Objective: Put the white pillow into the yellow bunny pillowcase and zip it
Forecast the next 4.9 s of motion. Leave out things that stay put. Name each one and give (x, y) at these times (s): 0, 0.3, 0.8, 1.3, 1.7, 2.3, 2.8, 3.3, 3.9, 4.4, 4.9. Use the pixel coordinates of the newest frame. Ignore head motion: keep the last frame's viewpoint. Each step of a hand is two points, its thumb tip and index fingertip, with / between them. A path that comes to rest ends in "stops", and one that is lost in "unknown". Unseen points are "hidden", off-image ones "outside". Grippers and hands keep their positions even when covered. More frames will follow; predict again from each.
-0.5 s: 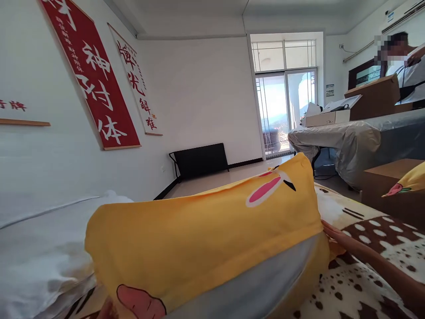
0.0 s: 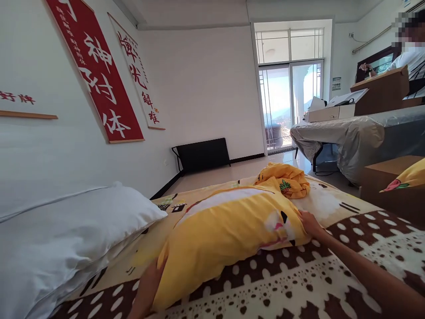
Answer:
yellow bunny pillowcase: (229, 232) (231, 249) (240, 255) (237, 257) (234, 254) (226, 239) (217, 212) (214, 211) (221, 211) (221, 207) (217, 210)
white pillow: (222, 200) (224, 206) (227, 221) (230, 214) (225, 217) (220, 201) (223, 223) (231, 221) (220, 230) (220, 224) (211, 227)
left hand: (164, 260)/(167, 263) (144, 271)/(144, 284) (209, 244)/(207, 247) (204, 225)/(203, 231) (189, 227)/(188, 222) (170, 202)/(172, 203) (182, 224)/(186, 224) (177, 229)/(179, 233) (174, 237)/(171, 241) (168, 232)/(172, 233) (172, 234)/(177, 237)
right hand: (296, 212)/(297, 220) (308, 210)/(311, 218) (258, 222)/(258, 223) (260, 208)/(260, 210) (262, 205)/(265, 205) (265, 174)/(263, 176) (266, 201)/(267, 208) (187, 236)/(190, 241) (180, 259)/(171, 251) (186, 249)/(178, 247) unknown

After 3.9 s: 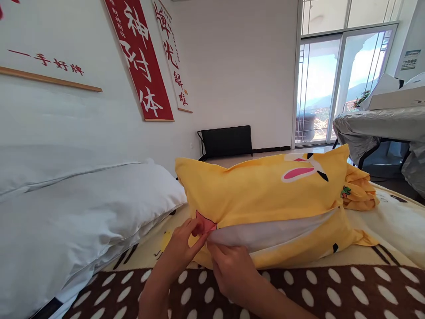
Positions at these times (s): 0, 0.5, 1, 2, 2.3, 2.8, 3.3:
yellow bunny pillowcase: (266, 208) (267, 204) (260, 205) (260, 200) (269, 201) (261, 197) (262, 199)
white pillow: (266, 234) (267, 226) (252, 225) (269, 228) (272, 224) (264, 221) (265, 221)
left hand: (210, 232)/(205, 235) (203, 225)/(207, 225) (207, 226)/(211, 229) unknown
right hand: (217, 261)/(205, 248) (224, 250)/(214, 245) unknown

